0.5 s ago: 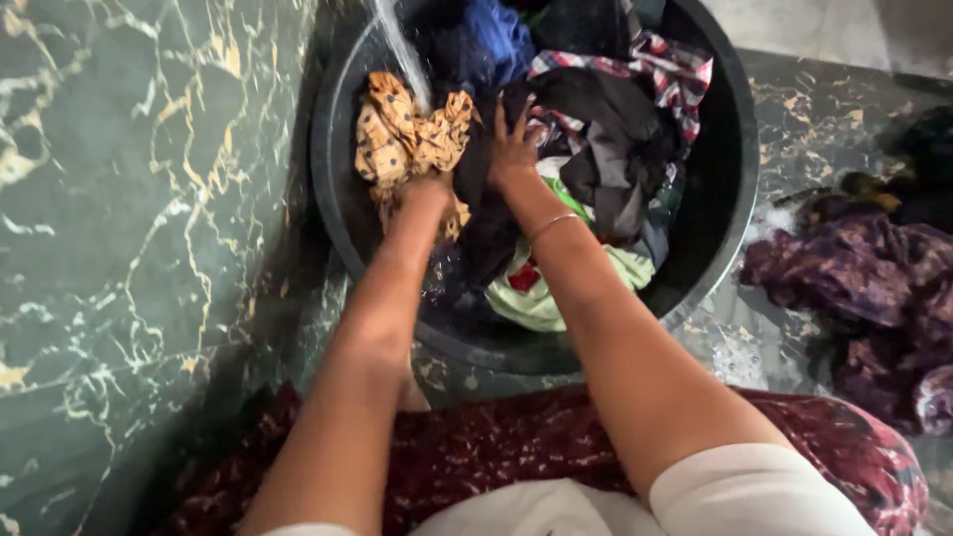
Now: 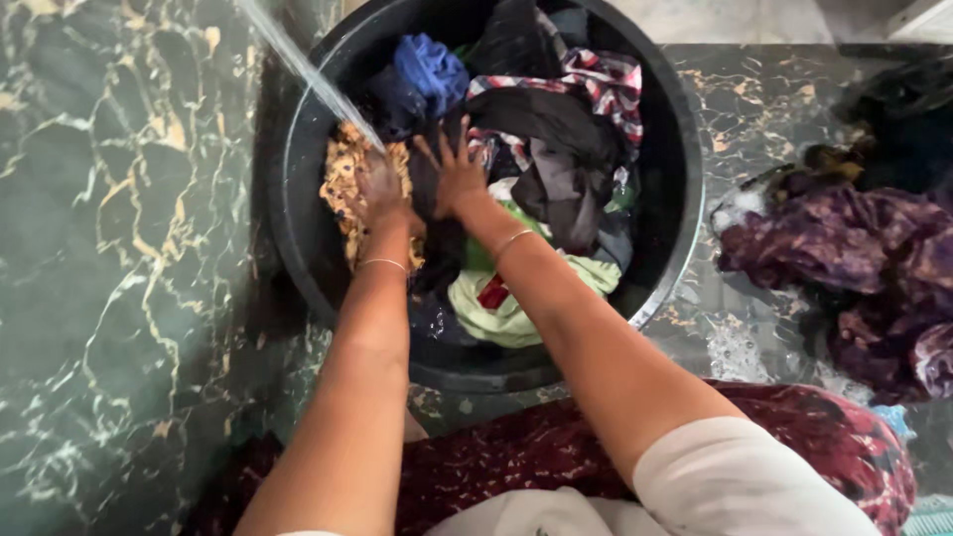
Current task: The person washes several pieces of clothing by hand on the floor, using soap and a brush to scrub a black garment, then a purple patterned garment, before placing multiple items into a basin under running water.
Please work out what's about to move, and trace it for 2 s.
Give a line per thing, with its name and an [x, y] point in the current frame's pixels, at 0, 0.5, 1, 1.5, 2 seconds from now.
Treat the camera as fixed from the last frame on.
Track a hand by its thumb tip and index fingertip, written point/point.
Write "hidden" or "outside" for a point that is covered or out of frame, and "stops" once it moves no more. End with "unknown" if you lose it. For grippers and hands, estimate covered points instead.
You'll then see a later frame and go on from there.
orange patterned cloth: [357, 182] [332, 190] [350, 195] stops
black garment: [554, 149] [532, 197] [516, 229] [536, 221] [548, 177]
red and white plaid garment: [596, 86] [584, 121] [551, 163] [498, 159] [498, 159]
left hand: [420, 234]/[380, 156] [401, 212]/[369, 180] [549, 215]/[507, 148] [546, 269]/[522, 210] [461, 139]/[459, 129]
right hand: [434, 214]/[419, 141] [465, 150]/[494, 110] [506, 148]/[534, 152] [508, 117]/[514, 88] [496, 297]/[534, 209]

